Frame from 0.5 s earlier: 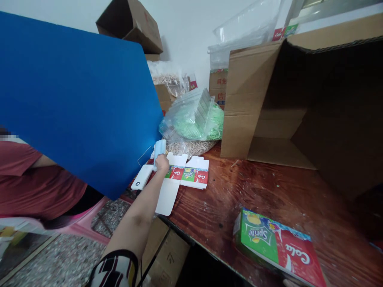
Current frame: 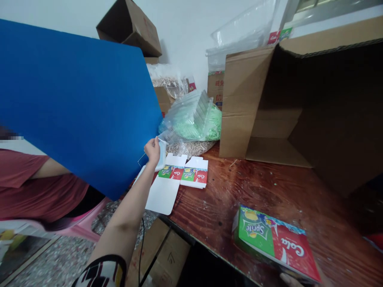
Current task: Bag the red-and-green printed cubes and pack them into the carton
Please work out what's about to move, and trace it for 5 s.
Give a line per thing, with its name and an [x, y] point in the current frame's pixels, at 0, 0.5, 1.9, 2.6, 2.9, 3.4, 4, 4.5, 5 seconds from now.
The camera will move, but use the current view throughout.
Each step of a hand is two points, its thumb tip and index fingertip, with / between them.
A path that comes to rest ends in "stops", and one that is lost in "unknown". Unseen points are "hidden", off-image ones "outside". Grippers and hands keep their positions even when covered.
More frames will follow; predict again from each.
clear plastic bag: [153, 153] [230, 179] outside [343, 282] outside hidden outside outside hidden
left hand: [156, 138]/[158, 143] [225, 214]/[245, 208] [311, 258]/[310, 254] [299, 247]/[305, 266] [325, 270]/outside outside unknown

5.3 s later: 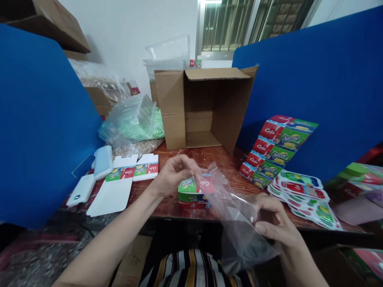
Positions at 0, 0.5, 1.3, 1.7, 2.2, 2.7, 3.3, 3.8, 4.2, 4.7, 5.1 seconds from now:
clear plastic bag: [236, 222] [210, 253] [203, 182] [203, 175] [201, 176] [197, 177] [200, 176] [204, 178] [205, 181] [200, 174] [202, 180]
left hand: [197, 176]/[193, 176] [193, 213]/[190, 217] [181, 173]/[178, 177] [182, 167]/[179, 173] [183, 170]/[178, 176] [173, 177]/[178, 183] [172, 183]/[178, 187] [175, 181]/[179, 183] [178, 183]/[179, 182] [180, 192]/[176, 176] [187, 196]/[182, 182]
right hand: [254, 228]/[253, 226] [194, 229]/[200, 230] [210, 178]/[213, 177] [205, 170]/[209, 172] [205, 175]/[207, 175] [217, 190]/[217, 186] [216, 206]/[214, 210] [214, 205]/[214, 210] [214, 205]/[215, 211] [220, 188]/[218, 173] [215, 200]/[209, 188]

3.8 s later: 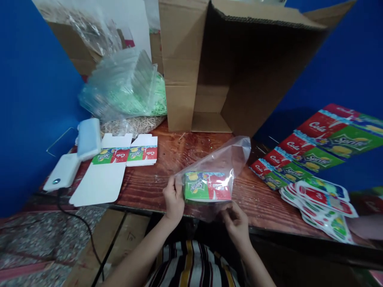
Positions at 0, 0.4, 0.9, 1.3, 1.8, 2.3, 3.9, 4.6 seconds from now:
red-and-green Cola/Sprite box: [208, 187] [208, 187] [207, 186] [207, 188] [207, 188] [206, 189] [205, 187] [202, 203]
clear plastic bag: [214, 175] [215, 179] [213, 175] [212, 178] [212, 180] [212, 182] [205, 189] [203, 219]
left hand: [179, 178]/[184, 179] [182, 180]/[183, 177] [187, 201]/[181, 172] [194, 200]/[187, 177] [200, 202]/[175, 165] [198, 207]/[184, 173] [198, 210]/[185, 175] [178, 205]/[187, 202]
right hand: [223, 208]/[222, 213] [222, 207]/[222, 213] [239, 197]/[234, 173] [225, 204]/[217, 185] [237, 203]/[234, 171] [224, 203]/[217, 183] unknown

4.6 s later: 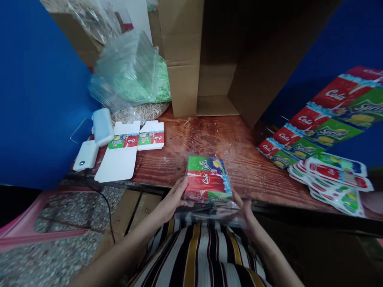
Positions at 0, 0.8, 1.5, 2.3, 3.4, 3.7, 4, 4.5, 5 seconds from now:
red-and-green Cola/Sprite box: [208, 179] [207, 179] [207, 179] [208, 186] [220, 180] [220, 179] [220, 178] [218, 177] [216, 175]
clear plastic bag: [208, 191] [207, 193] [206, 193] [211, 202] [222, 199] [223, 198] [221, 199] [221, 197] [217, 194]
left hand: [185, 179]/[193, 179] [184, 196]/[183, 196] [183, 195]/[180, 190] [187, 205]/[189, 209] [206, 207]/[197, 206] [210, 210]/[200, 208] [204, 200]/[198, 204] [200, 201]/[202, 208] [186, 196]/[195, 209]
right hand: [243, 200]/[223, 186] [228, 206]/[227, 206] [225, 207]/[223, 207] [230, 210]/[227, 208] [237, 214]/[237, 217] [238, 210]/[233, 210] [230, 206]/[236, 208] [236, 203]/[235, 207] [225, 220]/[225, 225]

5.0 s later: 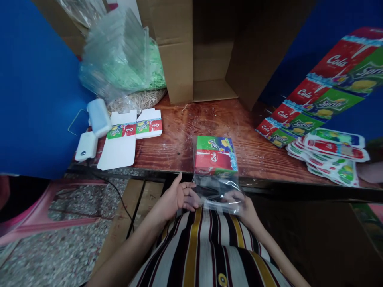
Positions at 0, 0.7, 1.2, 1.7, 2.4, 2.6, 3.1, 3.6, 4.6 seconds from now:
red-and-green Cola/Sprite box: [215, 155] [215, 155] [215, 155] [215, 155] [215, 155] [215, 155] [215, 155] [215, 155] [216, 132]
clear plastic bag: [217, 173] [217, 176] [215, 171] [217, 172] [215, 165] [216, 170] [216, 170] [215, 170] [219, 133]
left hand: [186, 176]/[196, 187] [201, 201]/[196, 200] [201, 196]/[195, 199] [200, 195]/[198, 201] [199, 193]/[192, 197] [201, 196]/[194, 199] [199, 197]/[193, 200] [199, 199]/[193, 202] [199, 140]/[190, 145]
right hand: [224, 195]/[225, 201] [197, 208]/[200, 209] [248, 203]/[250, 211] unknown

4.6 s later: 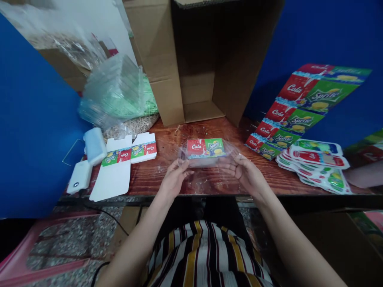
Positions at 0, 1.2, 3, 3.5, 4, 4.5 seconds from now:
red-and-green Cola/Sprite box: [206, 151] [205, 143] [221, 178] outside outside outside
clear plastic bag: [208, 155] [206, 144] [226, 179] outside outside outside
left hand: [189, 163]/[182, 168] [192, 147]/[191, 148] unknown
right hand: [234, 161]/[234, 161] [223, 141]/[225, 143] [248, 176]/[240, 165] outside unknown

